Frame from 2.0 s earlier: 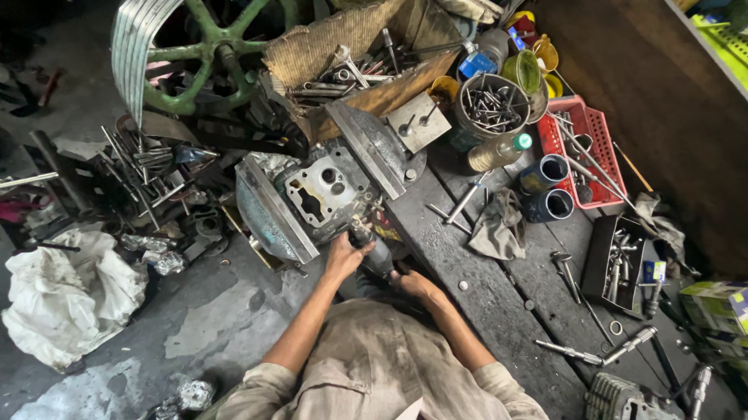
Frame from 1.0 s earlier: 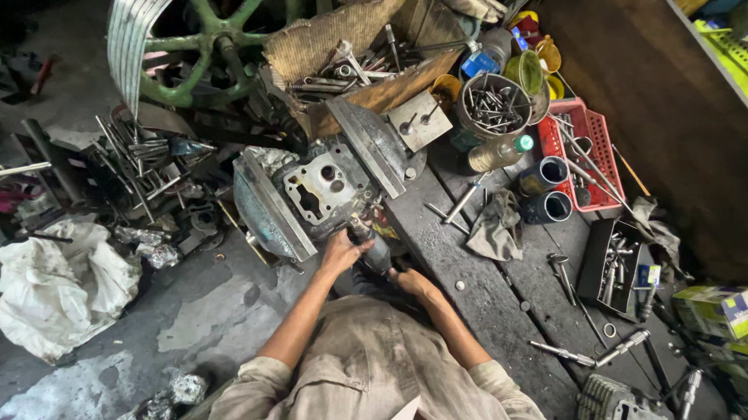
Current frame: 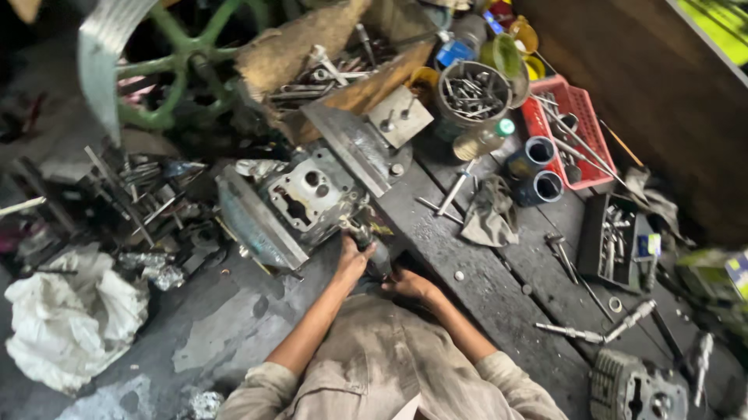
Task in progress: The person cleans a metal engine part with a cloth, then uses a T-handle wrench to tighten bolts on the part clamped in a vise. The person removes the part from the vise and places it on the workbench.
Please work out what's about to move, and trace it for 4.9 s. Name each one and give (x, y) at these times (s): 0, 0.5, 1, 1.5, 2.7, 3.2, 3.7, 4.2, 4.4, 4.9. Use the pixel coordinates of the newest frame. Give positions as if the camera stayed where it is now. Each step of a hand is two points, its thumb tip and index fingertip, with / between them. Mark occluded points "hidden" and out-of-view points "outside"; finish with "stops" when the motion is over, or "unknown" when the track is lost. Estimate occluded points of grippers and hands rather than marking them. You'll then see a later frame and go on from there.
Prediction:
dark grey electric drill: (376, 257) (386, 228) (413, 193) (419, 191) stops
thin steel rod: hidden hidden hidden hidden hidden hidden (494, 162) (349, 205) (348, 201) hidden
left hand: (377, 241)/(357, 219) (383, 241)/(376, 213) (376, 252)/(379, 244) (366, 264)/(376, 257) (356, 225)/(355, 216) (365, 255)/(369, 255) (376, 283)/(379, 280) (326, 182)/(328, 169) (317, 183)/(319, 162) (313, 183)/(318, 158)
right hand: (377, 284)/(377, 262) (377, 276)/(379, 256) (413, 213)/(420, 206) (368, 216)/(366, 204) (352, 222)/(355, 221) (356, 210)/(353, 214) (483, 176)/(493, 163) (370, 187)/(344, 189) (367, 186)/(345, 187) (354, 197)/(347, 193)

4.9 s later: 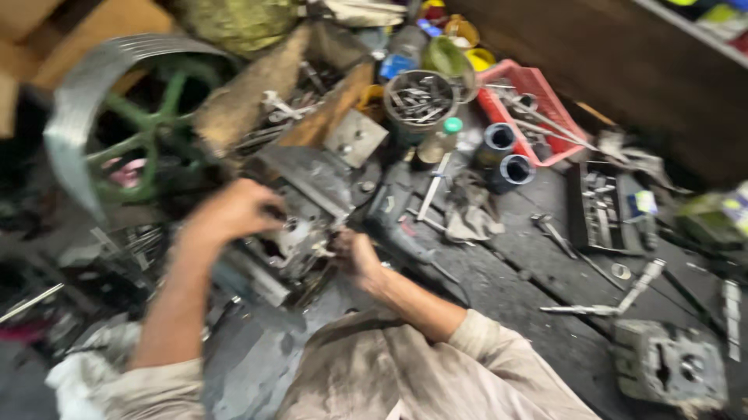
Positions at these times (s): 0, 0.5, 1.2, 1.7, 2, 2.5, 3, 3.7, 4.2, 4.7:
grey cleaning cloth: (470, 210) (467, 215) (475, 304) (404, 307) (390, 343) (402, 336) (354, 273) (305, 263) (302, 300) (290, 248)
left hand: (281, 230)/(284, 205) (387, 277)/(389, 259) (451, 297)/(456, 286) (385, 297)/(381, 302) (385, 328)/(383, 310) (399, 299)/(403, 297) (404, 297)/(409, 287) (339, 316)/(349, 312) (366, 331)/(364, 299) (384, 336)/(391, 317)
right hand: (337, 232)/(330, 229) (475, 219)/(488, 208) (481, 295)/(484, 285) (430, 277)/(436, 243) (400, 316)/(396, 290) (442, 346)/(404, 314) (375, 291)/(376, 287) (335, 267)/(331, 262) (351, 308)/(342, 287) (337, 251)/(320, 234)

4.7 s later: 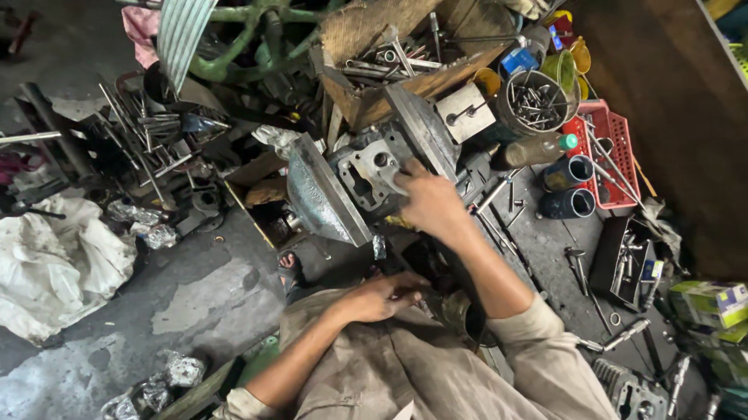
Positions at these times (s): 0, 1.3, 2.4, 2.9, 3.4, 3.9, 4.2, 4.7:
grey cleaning cloth: (401, 183) (362, 304) (408, 167) (400, 164) (420, 170) (454, 214) (445, 187) (407, 167)
left hand: (420, 299)/(426, 284) (353, 278)/(350, 272) (403, 288)/(404, 279) (412, 290)/(413, 284) (361, 287)/(364, 284) (381, 278)/(382, 276) (400, 276)/(401, 270) (361, 270)/(366, 269)
right hand: (409, 204)/(395, 181) (371, 307)/(373, 291) (414, 195)/(400, 170) (410, 190)/(405, 176) (424, 192)/(418, 171) (427, 181)/(405, 160) (397, 195)/(399, 165) (415, 185)/(412, 169)

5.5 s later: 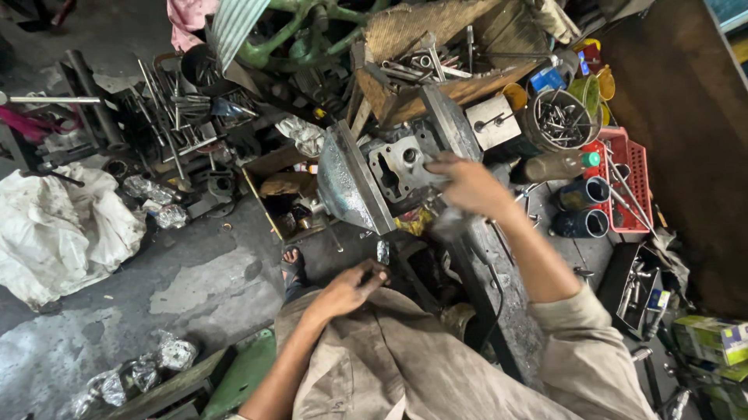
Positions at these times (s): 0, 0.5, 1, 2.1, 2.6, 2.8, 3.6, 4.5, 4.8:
grey cleaning cloth: (450, 219) (448, 220) (470, 213) (436, 258) (453, 189) (444, 186) (460, 183) (469, 181) (463, 210)
left hand: (382, 277)/(383, 275) (379, 272)/(382, 268) (372, 268)/(375, 265) (399, 234)/(402, 228) (429, 304)/(433, 297) (428, 299)/(434, 284) (409, 291)/(418, 286) stops
right hand: (446, 194)/(421, 168) (447, 188)/(456, 186) (434, 176)/(434, 176) (473, 257)/(458, 234) (451, 208)/(446, 187) (438, 188)/(433, 175) (461, 202)/(452, 182) (482, 191)/(469, 179) (436, 185)/(437, 180)

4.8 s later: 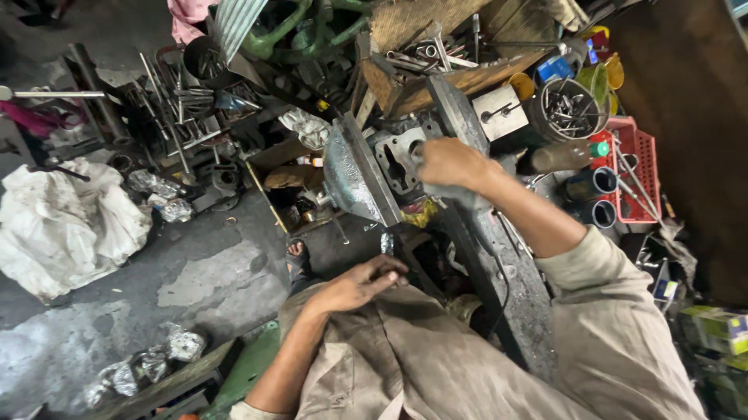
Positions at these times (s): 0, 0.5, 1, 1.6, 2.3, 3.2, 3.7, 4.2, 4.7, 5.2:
grey cleaning cloth: (451, 194) (423, 267) (416, 279) (433, 172) (436, 211) (569, 252) stops
steel engine valve: (510, 110) (510, 110) (510, 110) (510, 110) (510, 110) (510, 110) (522, 88) (564, 107) (450, 144) (426, 150)
left hand: (394, 276)/(404, 271) (382, 273)/(391, 261) (402, 261)/(397, 256) (406, 271)/(402, 267) (410, 268)/(407, 266) (451, 248)/(456, 245) (426, 232)/(429, 232) (418, 255)/(406, 254) (423, 229)/(420, 218) (428, 227)/(419, 204)
right hand: (424, 169)/(426, 164) (419, 271)/(415, 260) (430, 305)/(448, 291) (435, 200)/(433, 173) (440, 201)/(438, 178) (564, 224)/(579, 217) (506, 111)/(523, 88) (560, 130)/(574, 131) (447, 171)/(462, 166) (435, 174)/(441, 168)

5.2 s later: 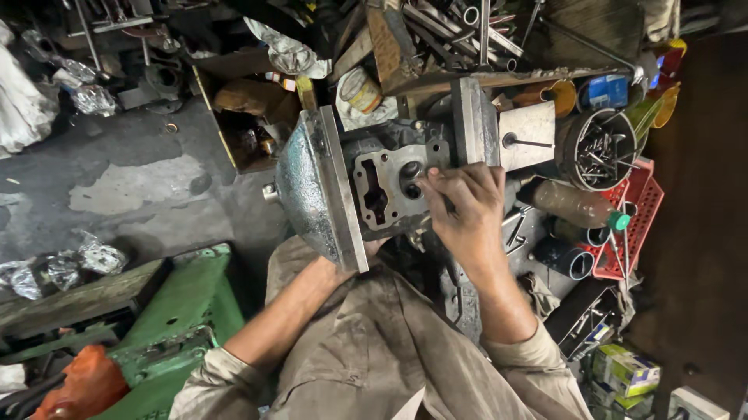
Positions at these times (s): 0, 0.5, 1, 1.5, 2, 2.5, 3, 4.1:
steel engine valve: (418, 178) (414, 184) (427, 185) (426, 194) (426, 191) (416, 194) (413, 192) (395, 198)
left hand: (399, 225)/(395, 195) (361, 204)/(385, 191) (363, 207)/(382, 190) (348, 199)/(367, 187) (357, 199)/(369, 181) (350, 194)/(370, 177) (349, 195)/(372, 178) (360, 200)/(370, 187)
right hand: (423, 184)/(433, 181) (427, 177)/(440, 174) (428, 191)/(419, 173) (428, 214)/(411, 174) (420, 216)/(408, 179) (406, 219)/(399, 190) (402, 222)/(401, 188) (394, 197)/(398, 179)

